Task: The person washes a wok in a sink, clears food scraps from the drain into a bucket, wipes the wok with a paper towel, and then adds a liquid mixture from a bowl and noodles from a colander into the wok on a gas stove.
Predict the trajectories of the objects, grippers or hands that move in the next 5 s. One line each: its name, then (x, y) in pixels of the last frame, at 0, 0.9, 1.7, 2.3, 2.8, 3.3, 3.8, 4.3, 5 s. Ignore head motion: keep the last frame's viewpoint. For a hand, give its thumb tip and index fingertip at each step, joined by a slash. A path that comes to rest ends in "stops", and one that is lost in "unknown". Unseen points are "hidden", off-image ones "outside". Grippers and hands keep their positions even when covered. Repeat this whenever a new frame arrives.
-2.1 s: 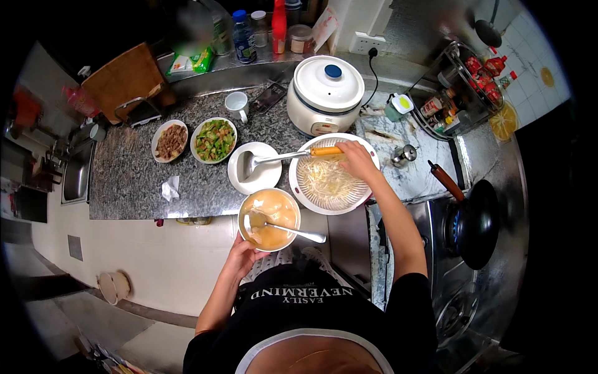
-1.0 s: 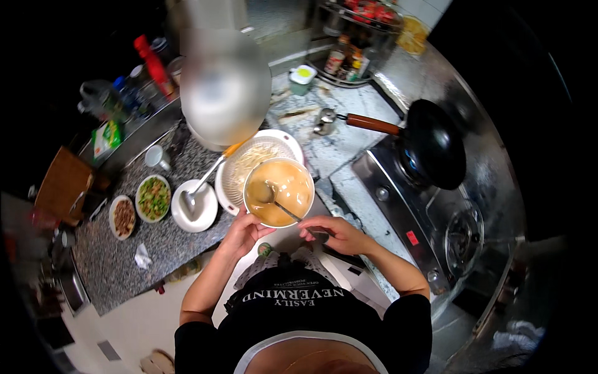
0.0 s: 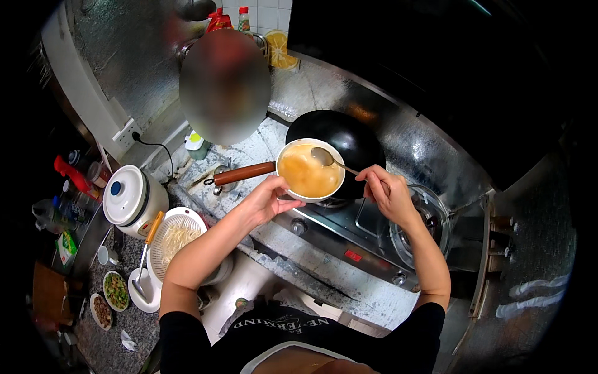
white bowl of yellow mixture: (310, 170) (316, 168) (313, 166) (312, 159) (319, 154) (319, 146) (293, 155) (287, 164) (285, 167)
metal spoon: (344, 167) (344, 171) (344, 180) (359, 158) (364, 146) (377, 128) (355, 157) (348, 168) (355, 162)
left hand: (288, 184)/(294, 178) (296, 180)/(295, 175) (296, 181)/(297, 174) (296, 175)/(300, 170) (302, 169)/(306, 166) (304, 160)/(306, 159) (275, 173)/(279, 169) (268, 183)/(272, 178) (265, 186)/(271, 181)
right hand: (369, 175)/(362, 178) (364, 180)/(362, 181) (372, 167)/(359, 179) (397, 153)/(383, 160) (399, 143)/(387, 149) (409, 127)/(397, 131) (360, 154)/(359, 157) (352, 170)/(352, 171) (361, 169)/(363, 169)

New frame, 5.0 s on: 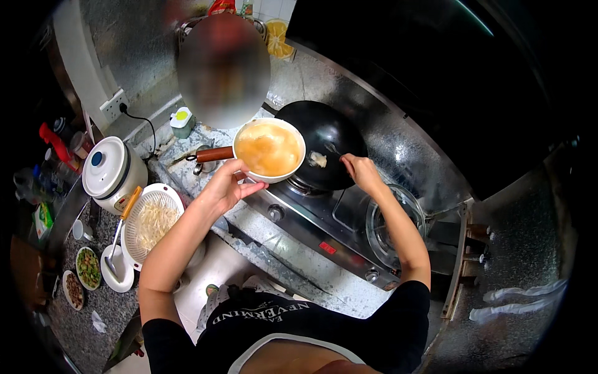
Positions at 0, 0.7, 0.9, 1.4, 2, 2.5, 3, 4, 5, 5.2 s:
white bowl of yellow mixture: (269, 150) (288, 146) (295, 146) (303, 150) (300, 146) (291, 143) (269, 146) (288, 150) (252, 241) (231, 272)
metal spoon: (338, 154) (373, 131) (351, 145) (329, 158) (346, 145) (362, 132) (337, 154) (365, 149) (266, 251) (243, 282)
left hand: (248, 166)/(254, 163) (269, 160)/(273, 159) (278, 158)/(282, 159) (286, 161)/(291, 163) (284, 157)/(286, 156) (274, 156)/(277, 155) (251, 162)/(256, 160) (269, 165)/(272, 161) (227, 258)/(236, 245) (212, 286)/(220, 273)
right hand: (343, 162)/(345, 162) (402, 138)/(387, 139) (388, 148)/(369, 153) (360, 155)/(343, 161) (378, 145)/(363, 147) (390, 134)/(377, 134) (340, 156)/(339, 158) (390, 152)/(376, 154) (291, 283)/(288, 280) (285, 297)/(288, 295)

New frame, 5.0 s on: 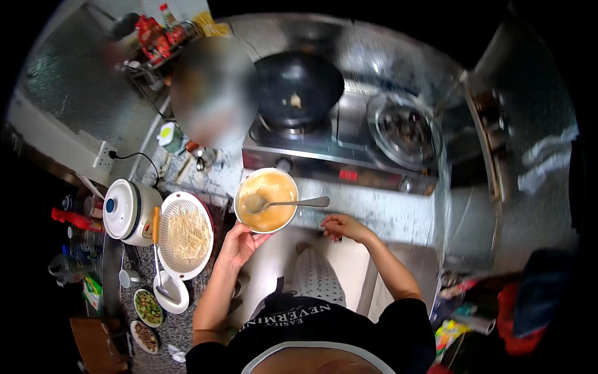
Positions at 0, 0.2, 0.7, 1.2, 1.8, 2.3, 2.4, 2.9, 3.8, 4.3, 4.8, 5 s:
white bowl of yellow mixture: (266, 200) (265, 241) (286, 265) (333, 246) hidden hidden hidden hidden hidden hidden hidden hidden
metal spoon: (284, 203) (281, 245) (297, 272) (342, 250) hidden hidden hidden hidden hidden hidden hidden hidden
grey cabinet door: hidden (351, 236) (363, 245) (379, 283) (379, 284) (362, 253) (361, 244) (360, 237) (352, 236) stops
left hand: (250, 226)/(255, 211) (252, 262)/(257, 247) (274, 280)/(279, 267) (322, 253)/(326, 248) (327, 221)/(330, 219) (306, 276)/(307, 279) (284, 292)/(286, 295) (306, 245)/(313, 247) (290, 239)/(292, 239) (208, 152)/(201, 140) (221, 158)/(220, 152) (213, 154)/(214, 149)
right hand: (326, 226)/(323, 225) (334, 246)/(336, 244) (335, 253)/(338, 255) (362, 318)/(364, 311) (361, 312)/(363, 305) (335, 271)/(338, 268) (335, 253)/(338, 254) (338, 236)/(342, 241) (343, 260)/(348, 254) (325, 263)/(325, 262) (287, 175)/(296, 174) (285, 173)/(295, 171)

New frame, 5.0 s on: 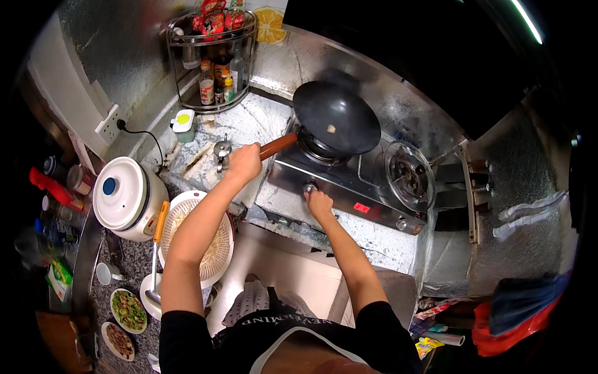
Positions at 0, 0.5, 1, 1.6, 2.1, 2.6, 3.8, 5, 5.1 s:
white plastic colander: (197, 239) (197, 239) (197, 239) (197, 239) (197, 239) (194, 241) (204, 237) (181, 234) (181, 235)
bunch of pale noodles: (212, 241) (212, 241) (212, 241) (212, 241) (212, 241) (193, 241) (207, 233) (185, 227) (185, 228)
left hand: (256, 160)/(256, 154) (262, 163)/(262, 160) (265, 164)/(265, 159) (279, 167)/(264, 148) (220, 284)/(222, 284) (163, 267)/(156, 261) (166, 262)/(162, 260) (168, 265)/(172, 259) (171, 270)/(173, 263)
right hand: (306, 194)/(314, 194) (309, 192)/(316, 196) (310, 189)/(317, 196) (310, 197)/(322, 201) (272, 252)/(272, 252) (225, 224)/(228, 207) (241, 201)/(239, 194) (220, 212)/(213, 199) (217, 207)/(215, 202)

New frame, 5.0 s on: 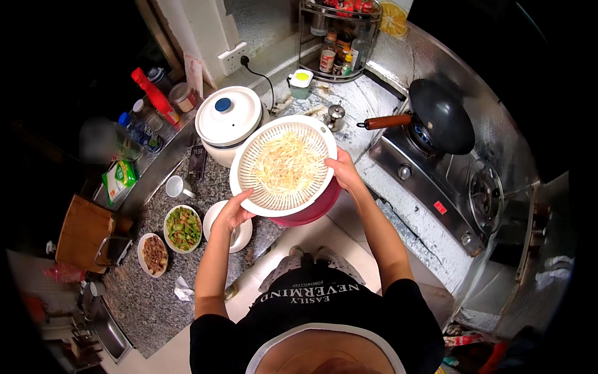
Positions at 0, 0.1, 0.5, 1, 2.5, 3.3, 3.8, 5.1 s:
white plastic colander: (283, 165) (282, 167) (279, 165) (305, 91) (436, 70) (437, 75) (389, 63) outside
pink plastic basin: (313, 208) (313, 208) (313, 208) (313, 208) (313, 208) (313, 208) (313, 208) (136, 307)
bunch of pale noodles: (285, 164) (285, 165) (282, 168) (317, 94) (451, 130) stops
left hand: (253, 193)/(257, 192) (253, 200)/(256, 196) (255, 204)/(258, 197) (275, 129)/(276, 124) (414, 89)/(410, 76) (408, 98)/(396, 74) (379, 107)/(373, 97) outside
right hand: (325, 160)/(321, 147) (324, 155)/(322, 150) (317, 192)/(322, 190) (351, 223)/(354, 222) (434, 210)/(429, 205) (458, 92)/(458, 90) (445, 144)/(443, 135) (172, 293)/(168, 291)

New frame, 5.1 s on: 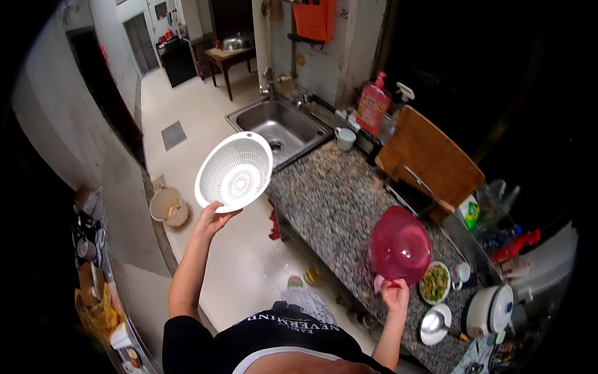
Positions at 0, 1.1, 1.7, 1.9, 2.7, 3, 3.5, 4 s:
white plastic colander: (235, 173) (260, 119) (229, 114) (214, 110) (248, 86) (281, 120) (312, 275) outside
pink plastic basin: (400, 247) (304, 154) (289, 111) (271, 114) (281, 117) (296, 146) hidden hidden
left hand: (222, 202)/(229, 198) (251, 122)/(264, 116) (211, 131)/(211, 131) (201, 128)/(203, 129) (224, 106)/(231, 104) (247, 116)/(253, 111) (285, 233)/(302, 235) (334, 355)/(342, 358)
right hand: (396, 280)/(395, 273) (298, 177)/(299, 176) (288, 125)/(298, 121) (288, 124)/(290, 107) (274, 130)/(285, 129) (275, 137)/(278, 139) (312, 333)/(338, 336) outside

